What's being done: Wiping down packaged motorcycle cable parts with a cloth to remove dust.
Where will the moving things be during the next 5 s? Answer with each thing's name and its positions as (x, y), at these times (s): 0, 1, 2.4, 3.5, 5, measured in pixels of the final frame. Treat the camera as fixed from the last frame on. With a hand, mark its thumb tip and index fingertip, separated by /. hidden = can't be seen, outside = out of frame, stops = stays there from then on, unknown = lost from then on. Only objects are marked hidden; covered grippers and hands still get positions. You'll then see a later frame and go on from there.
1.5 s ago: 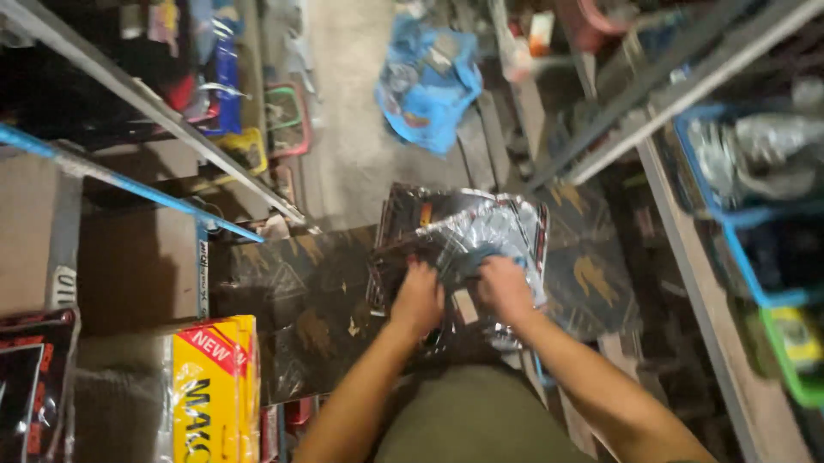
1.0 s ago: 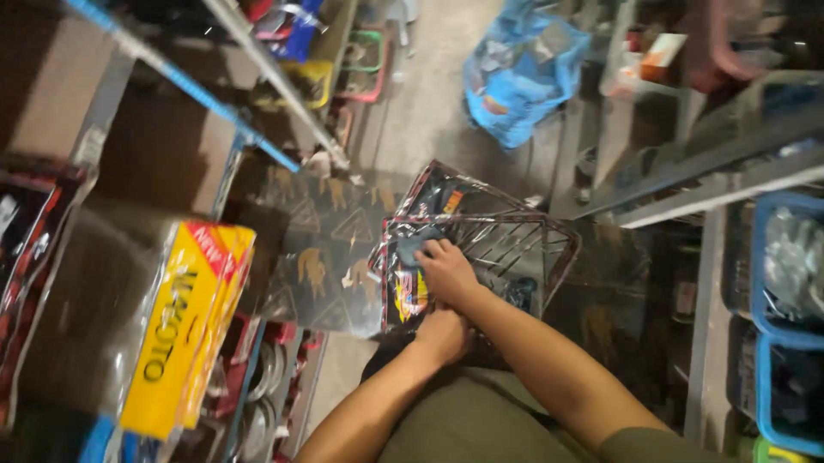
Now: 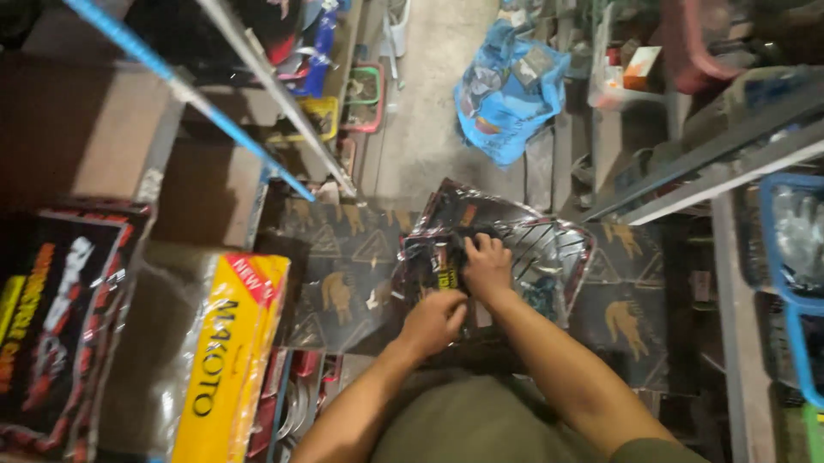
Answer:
blue-grey cloth: (471, 239) (510, 281) (399, 257) hidden (414, 254)
black motorcycle cable packet: (484, 280) (478, 274) (478, 271) (476, 249) (469, 264)
left hand: (461, 312)/(466, 302) (443, 308)/(442, 279) (498, 331)/(489, 308) (442, 242)/(447, 230) (486, 332)/(480, 297)
right hand: (470, 261)/(466, 240) (498, 296)/(498, 280) (419, 287)/(409, 287) (408, 307)/(414, 306) (440, 270)/(425, 268)

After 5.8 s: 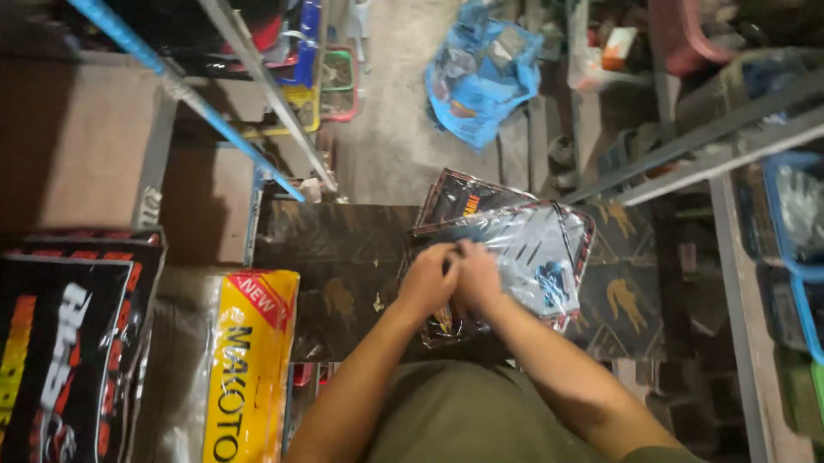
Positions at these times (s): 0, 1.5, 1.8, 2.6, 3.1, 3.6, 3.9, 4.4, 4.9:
blue-grey cloth: (469, 237) (455, 241) (447, 302) (528, 235) (462, 324) (539, 271) (542, 230) (453, 270) (515, 229)
left hand: (456, 266)/(454, 249) (539, 326)/(512, 299) (546, 322)/(514, 316) (483, 285)/(477, 269) (491, 283)/(489, 263) (520, 324)/(509, 296) (512, 326)/(501, 303) (522, 336)/(505, 329) (523, 325)/(496, 295)
right hand: (458, 269)/(449, 256) (463, 266)/(451, 256) (467, 316)/(463, 314) (530, 261)/(532, 242) (466, 331)/(467, 326) (536, 295)/(533, 274) (535, 260)/(533, 235) (472, 297)/(453, 281) (517, 250)/(506, 227)

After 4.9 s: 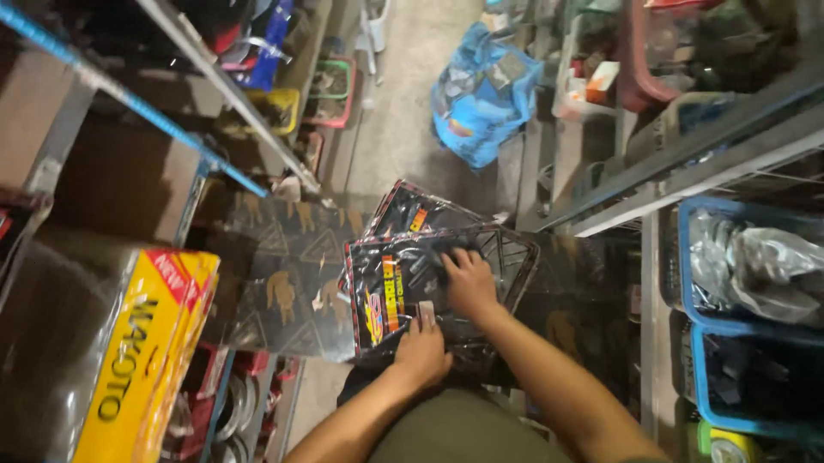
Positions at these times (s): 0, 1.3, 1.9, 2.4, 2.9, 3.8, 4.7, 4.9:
blue-grey cloth: (453, 257) (490, 304) (457, 247) (367, 312) (470, 263) (414, 325) (462, 261) (422, 267)
black motorcycle cable packet: (430, 293) (440, 283) (428, 298) (417, 299) (432, 301) (452, 300) (437, 316) (443, 318)
left hand: (448, 355)/(429, 320) (420, 319)/(421, 287) (447, 366)/(433, 317) (440, 367)/(421, 355) (451, 363)/(429, 316) (412, 305)/(414, 294) (449, 363)/(434, 327) (457, 368)/(439, 356)
right hand: (452, 278)/(444, 254) (474, 326)/(478, 305) (449, 263)/(445, 245) (381, 338)/(366, 336) (467, 283)/(458, 263) (387, 342)/(389, 329) (457, 287)/(447, 264) (429, 293)/(413, 278)

